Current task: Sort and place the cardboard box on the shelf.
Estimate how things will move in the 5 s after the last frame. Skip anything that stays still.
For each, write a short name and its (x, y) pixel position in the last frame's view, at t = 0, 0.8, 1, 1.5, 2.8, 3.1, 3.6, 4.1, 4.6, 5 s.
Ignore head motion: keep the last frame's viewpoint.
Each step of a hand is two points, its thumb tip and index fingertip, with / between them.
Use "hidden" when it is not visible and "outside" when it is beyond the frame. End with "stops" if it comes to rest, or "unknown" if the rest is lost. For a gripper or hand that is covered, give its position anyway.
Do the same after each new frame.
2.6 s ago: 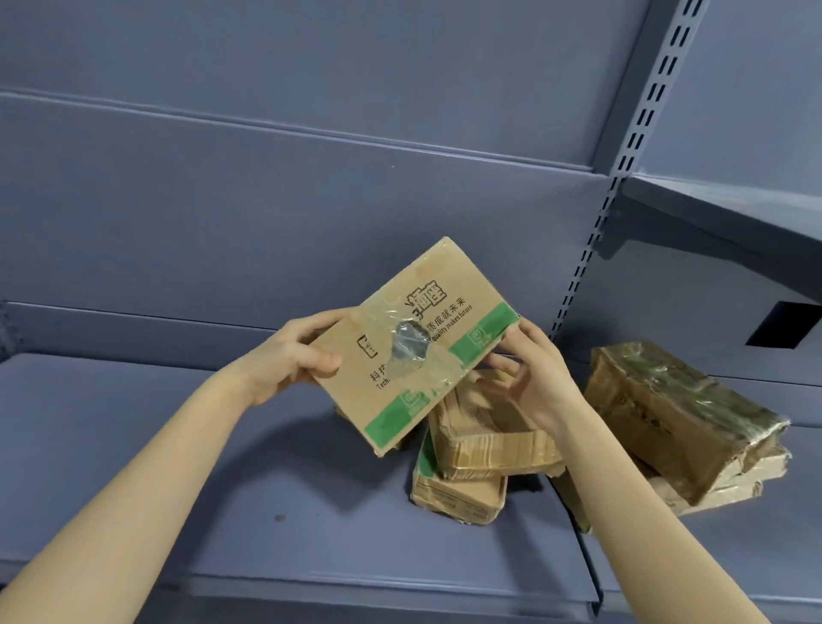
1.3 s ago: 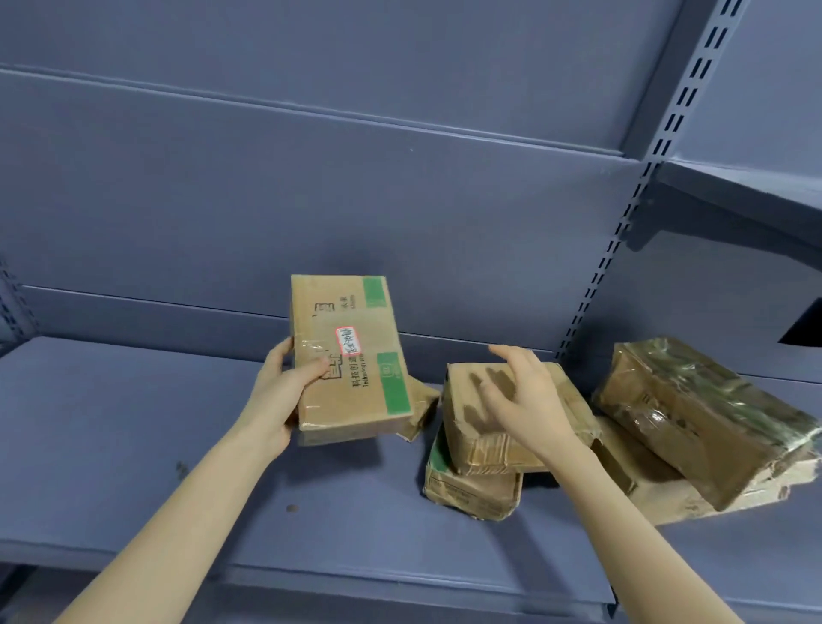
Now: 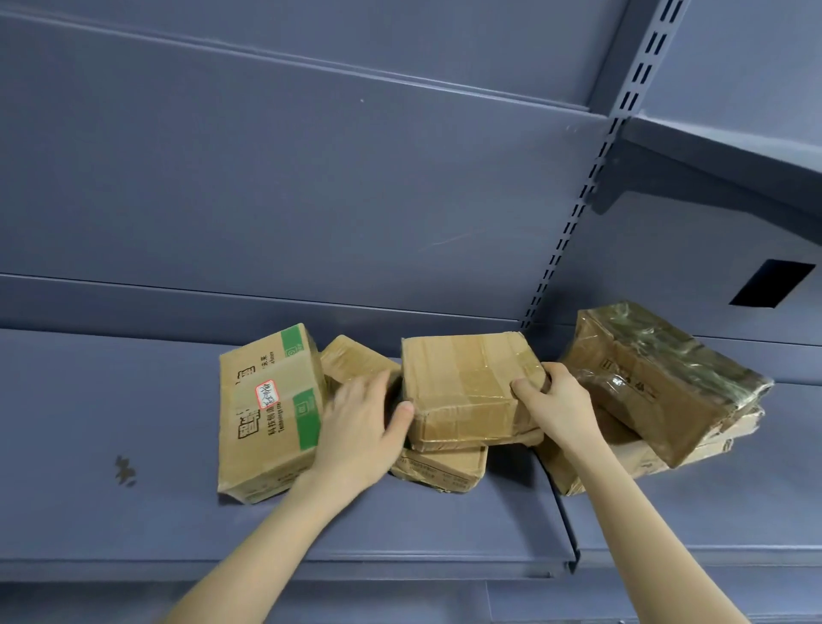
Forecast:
flat cardboard box with green patches and red sticker: (268, 412) (268, 412) (268, 412) (268, 412) (250, 407) (144, 454) outside outside hidden hidden
taped brown box with white shipping label: (471, 389) (479, 309) (452, 329) (436, 331) (361, 400) (292, 433) outside outside outside hidden
left hand: (410, 393)/(390, 365) (404, 313)/(405, 316) (422, 297)/(430, 323) (420, 370)/(386, 303) (235, 446)/(221, 415) (148, 503)/(147, 467) outside unknown
right hand: (516, 376)/(527, 365) (495, 375)/(532, 308) (483, 391)/(473, 332) (499, 351)/(510, 311) (391, 407)/(389, 376) (326, 443)/(330, 391) outside/(9, 481) outside outside outside

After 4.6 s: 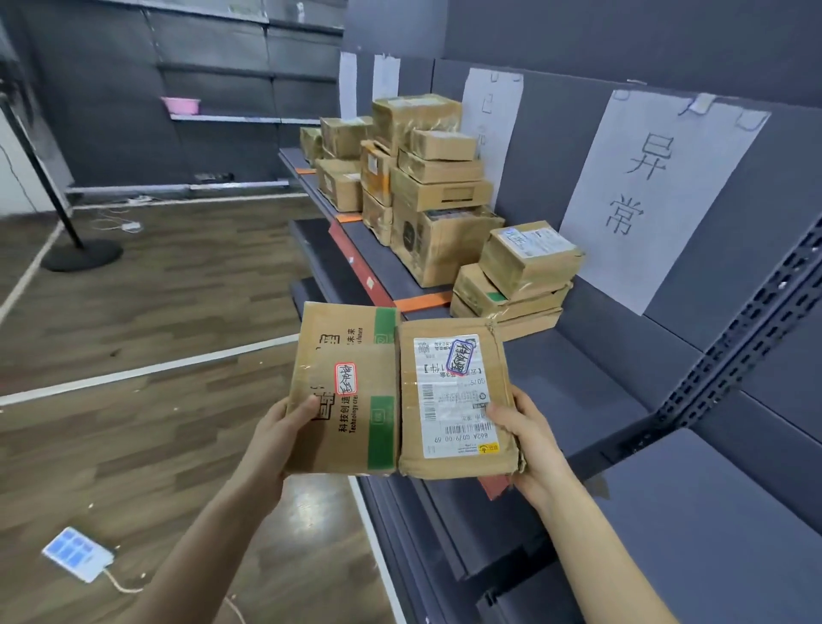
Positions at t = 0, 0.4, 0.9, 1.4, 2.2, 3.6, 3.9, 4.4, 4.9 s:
flat cardboard box with green patches and red sticker: (345, 387) (305, 286) (255, 231) (247, 195) (241, 158) (282, 107) (297, 104) (301, 106) (305, 109)
taped brown box with white shipping label: (457, 398) (392, 287) (318, 226) (300, 191) (287, 141) (314, 114) (317, 107) (316, 109) (313, 103)
left hand: (317, 396)/(324, 395) (283, 294)/(290, 295) (233, 234)/(245, 240) (231, 199)/(240, 203) (228, 157)/(236, 162) (277, 113)/(281, 114) (296, 108)/(299, 110) (308, 115)/(309, 114) (311, 115)/(318, 114)
right hand: (480, 415)/(479, 386) (408, 292)/(408, 280) (328, 227)/(332, 224) (305, 193)/(314, 191) (294, 145)/(297, 141) (319, 118)/(324, 120) (321, 109)/(330, 115) (320, 112)/(329, 119) (319, 107)/(325, 111)

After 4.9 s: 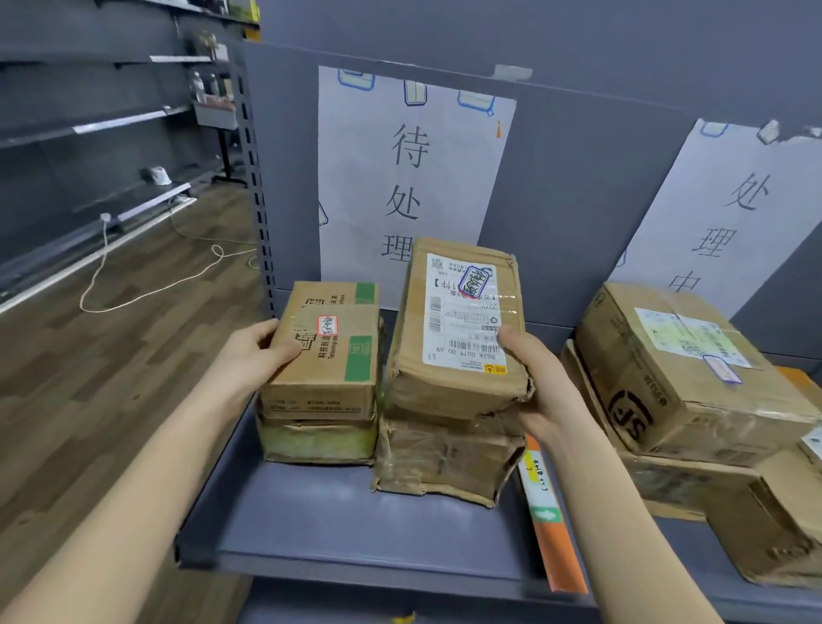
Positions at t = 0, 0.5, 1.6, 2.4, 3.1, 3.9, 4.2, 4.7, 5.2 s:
taped brown box with white shipping label: (460, 329) (462, 329) (446, 330) (433, 326) (436, 327) (469, 332) hidden hidden hidden
left hand: (299, 342)/(299, 319) (314, 340)/(297, 313) (407, 346)/(392, 314) (359, 358)/(334, 329) (346, 356)/(331, 341) (759, 428)/(710, 389) outside outside outside
right hand: (488, 332)/(474, 326) (491, 315)/(477, 322) (530, 344)/(539, 320) (463, 352)/(468, 323) (472, 358)/(473, 330) outside outside outside outside

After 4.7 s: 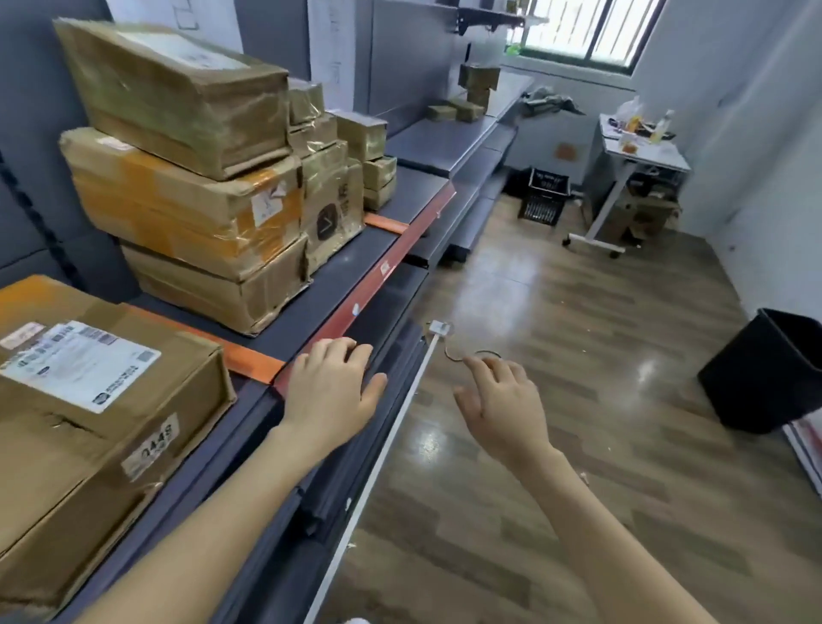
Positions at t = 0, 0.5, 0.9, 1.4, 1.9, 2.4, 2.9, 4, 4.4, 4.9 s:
left hand: (375, 383)/(356, 373) (463, 289)/(450, 289) (481, 233)/(471, 237) (507, 191)/(498, 192) (517, 161)/(510, 159) (498, 127)/(489, 132) (475, 109)/(467, 106) (451, 121)/(439, 107) (451, 102)/(451, 108) (454, 117)/(443, 118)
right hand: (460, 386)/(464, 372) (510, 317)/(520, 313) (511, 255)/(520, 255) (539, 195)/(544, 197) (538, 167)/(541, 172) (519, 130)/(520, 127) (491, 114)/(489, 112) (473, 97)/(472, 107) (486, 91)/(476, 109) (476, 101)/(477, 96)

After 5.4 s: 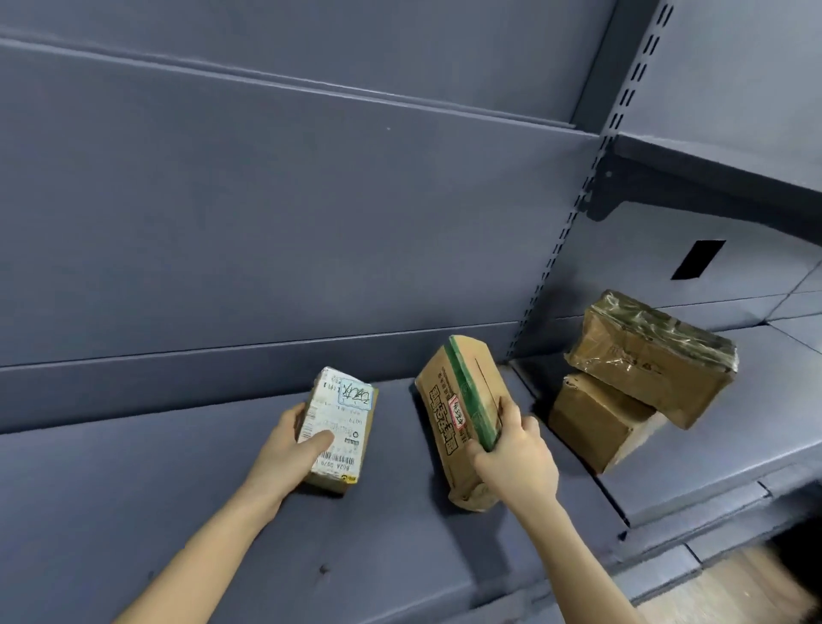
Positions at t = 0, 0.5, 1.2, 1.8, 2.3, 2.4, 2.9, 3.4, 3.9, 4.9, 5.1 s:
worn cardboard box with long green stripe: (465, 418) (383, 437) outside hidden hidden hidden hidden hidden hidden hidden hidden
small cardboard box with white label and blue sticker: (337, 428) (186, 569) hidden hidden hidden hidden hidden hidden hidden hidden hidden
left hand: (328, 436)/(318, 404) (168, 592)/(142, 567) unknown
right hand: (471, 432)/(504, 393) (409, 465)/(421, 420) outside unknown

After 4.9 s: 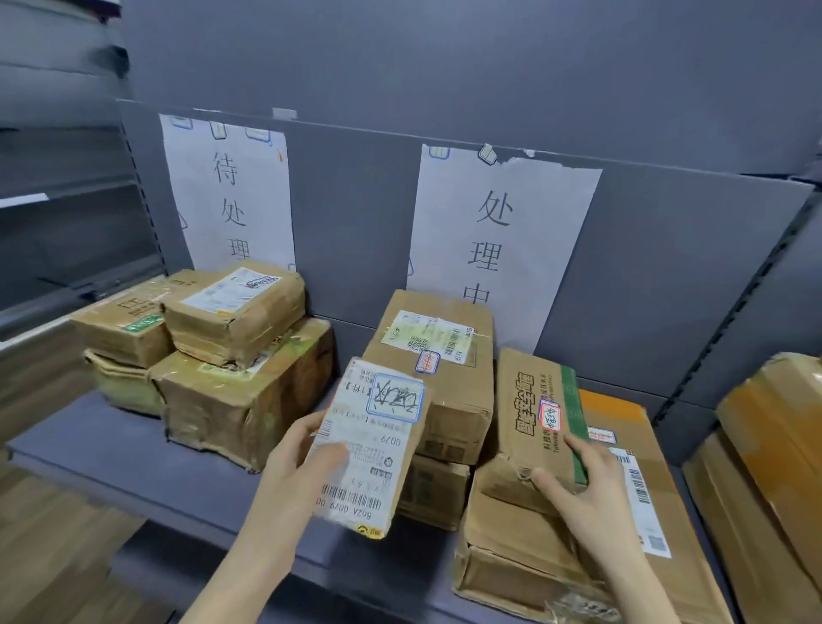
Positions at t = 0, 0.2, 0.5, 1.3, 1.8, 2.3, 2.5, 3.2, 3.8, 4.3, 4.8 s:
worn cardboard box with long green stripe: (537, 427) (539, 426) (539, 427) (516, 410) (516, 410) (516, 410) (516, 410) (516, 410) hidden hidden hidden
small cardboard box with white label and blue sticker: (367, 445) (367, 423) (427, 417) (807, 606) outside outside outside outside outside hidden hidden
left hand: (340, 446)/(350, 420) (352, 428)/(345, 399) (413, 437)/(404, 364) (812, 587)/outside outside outside outside outside outside unknown
right hand: (529, 474)/(555, 430) (524, 463)/(551, 425) (538, 425)/(562, 371) outside outside outside outside outside outside unknown

